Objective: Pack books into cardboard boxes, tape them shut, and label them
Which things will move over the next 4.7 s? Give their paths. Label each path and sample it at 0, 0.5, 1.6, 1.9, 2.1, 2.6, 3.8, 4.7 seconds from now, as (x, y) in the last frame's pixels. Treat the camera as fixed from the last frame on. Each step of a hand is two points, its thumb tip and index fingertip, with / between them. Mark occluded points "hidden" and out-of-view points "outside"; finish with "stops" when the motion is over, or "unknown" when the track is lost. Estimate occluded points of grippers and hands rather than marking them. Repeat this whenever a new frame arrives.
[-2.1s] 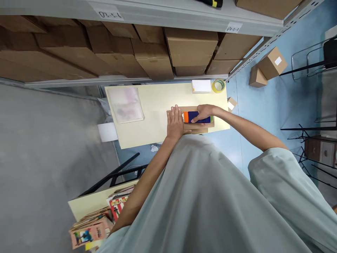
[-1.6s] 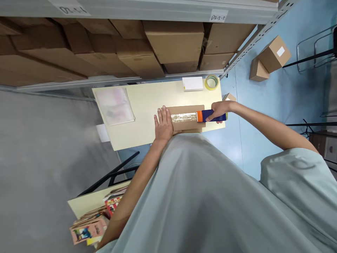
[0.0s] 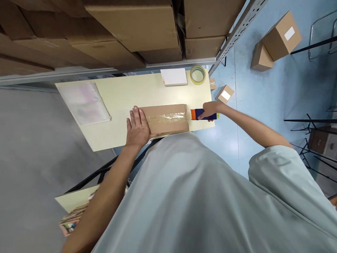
orange and blue tape dispenser: (204, 114) (198, 117) outside outside outside outside stops
small cardboard box: (163, 120) (163, 120) (163, 120) (163, 120) (163, 120) (163, 120) (163, 120) (150, 117)
left hand: (160, 126)/(141, 109) (166, 132)/(142, 109) (155, 129)/(146, 110) (157, 129)/(147, 110) (157, 128)/(146, 110) (155, 127)/(149, 113) (137, 114)/(143, 111) (134, 135)/(129, 119)
right hand: (197, 123)/(206, 120) (199, 125)/(199, 121) outside outside outside (158, 130)/(154, 114) (179, 109)/(179, 101) (165, 130)/(171, 115)

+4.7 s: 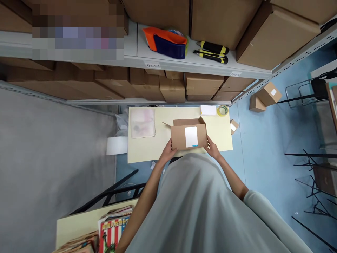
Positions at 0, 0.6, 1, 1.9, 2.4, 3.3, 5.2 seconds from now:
small cardboard box: (189, 135) (188, 132) (188, 135) (188, 134) (188, 137) (188, 135) (178, 132)
left hand: (180, 147)/(175, 136) (168, 132)/(163, 127) unknown
right hand: (202, 144)/(205, 134) (206, 134)/(209, 129) (205, 141)/(207, 141) (210, 137)/(206, 135) (206, 124)/(206, 121) (202, 117)/(204, 126) (118, 125)/(125, 127)

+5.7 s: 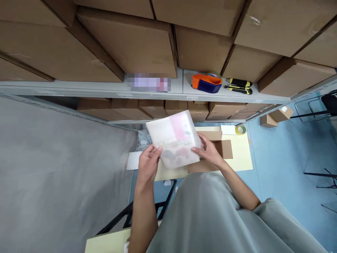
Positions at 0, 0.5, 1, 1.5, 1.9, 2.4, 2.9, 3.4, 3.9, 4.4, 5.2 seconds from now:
pink book in white translucent wrap: (175, 139) (223, 149) (223, 151) (218, 157) (214, 147) (203, 156) (206, 154) (211, 150) (211, 150) (211, 150) hidden
left hand: (163, 146)/(163, 143) (211, 150)/(206, 148) (214, 154)/(205, 151) (213, 160)/(204, 154) (197, 163)/(192, 150) (196, 168)/(194, 155) (195, 169)/(193, 154) (186, 155)/(176, 147) (198, 171)/(198, 153) (193, 153)/(182, 138) (194, 151)/(193, 147)
right hand: (191, 148)/(193, 134) (234, 145)/(224, 148) (238, 143)/(234, 140) (222, 153)/(219, 150) (221, 146)/(217, 142) (207, 150)/(203, 148) (207, 150)/(203, 143) (233, 151)/(233, 147) (226, 165)/(217, 156) (219, 151)/(222, 139) (220, 150)/(219, 147)

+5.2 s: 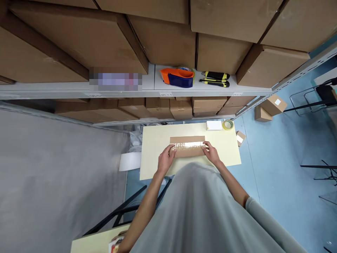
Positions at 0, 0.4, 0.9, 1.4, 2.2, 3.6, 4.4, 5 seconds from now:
orange and blue tape dispenser: (177, 77) (177, 77) (177, 77) (177, 77) (176, 72) (196, 143) stops
left hand: (175, 150)/(175, 146) (178, 147)/(178, 144) (178, 146)/(177, 145) (178, 147)/(177, 146) (178, 146)/(178, 145) (180, 145)/(179, 144) (185, 144)/(186, 144) (185, 143)/(186, 145)
right hand: (203, 148)/(202, 144) (205, 142)/(204, 140) (206, 144)/(204, 141) (205, 144)/(204, 141) (174, 80)/(180, 72) (196, 148)/(202, 145) (196, 151)/(203, 146) (197, 151)/(202, 147)

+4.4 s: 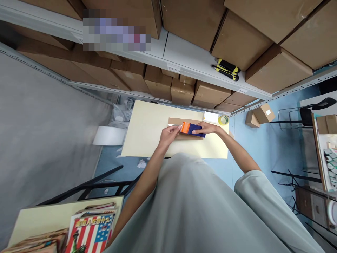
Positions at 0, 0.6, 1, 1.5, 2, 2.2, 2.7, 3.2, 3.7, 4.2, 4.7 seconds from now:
left hand: (182, 126)/(181, 128) (181, 126)/(181, 128) (183, 125)/(180, 128) (182, 127)/(181, 128) (181, 127)/(179, 128) (180, 126)/(178, 128) (176, 127)/(176, 127) (174, 127)/(174, 129) (158, 125)/(158, 127) (159, 125)/(159, 126) (163, 126)/(162, 128)
right hand: (192, 134)/(198, 133) (193, 135)/(197, 133) (193, 135)/(197, 133) (192, 134)/(198, 133) (190, 135)/(197, 133) (190, 134)/(197, 133) (188, 135)/(196, 133) (184, 137)/(195, 135) (188, 135)/(201, 133) (184, 133)/(198, 131) (184, 133)/(196, 130)

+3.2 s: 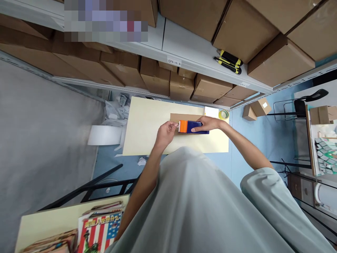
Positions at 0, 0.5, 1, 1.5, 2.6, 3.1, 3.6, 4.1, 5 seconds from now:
orange and blue tape dispenser: (194, 127) (199, 125) (195, 123) (194, 123) (196, 123) (198, 124) (222, 122) (219, 123) hidden
left hand: (178, 124)/(177, 126) (160, 122)/(161, 124) (161, 122)/(161, 123) (165, 123)/(164, 125) (168, 124)/(167, 126) (190, 135)/(180, 114) (190, 136)/(178, 114) (191, 134)/(177, 114) (189, 137)/(179, 115)
right hand: (190, 134)/(199, 131) (194, 132)/(206, 129) (189, 129)/(202, 127) (188, 130)/(200, 126) (191, 130)/(200, 126) (193, 129)/(199, 125) (218, 126)/(223, 125) (216, 126)/(218, 123) unknown

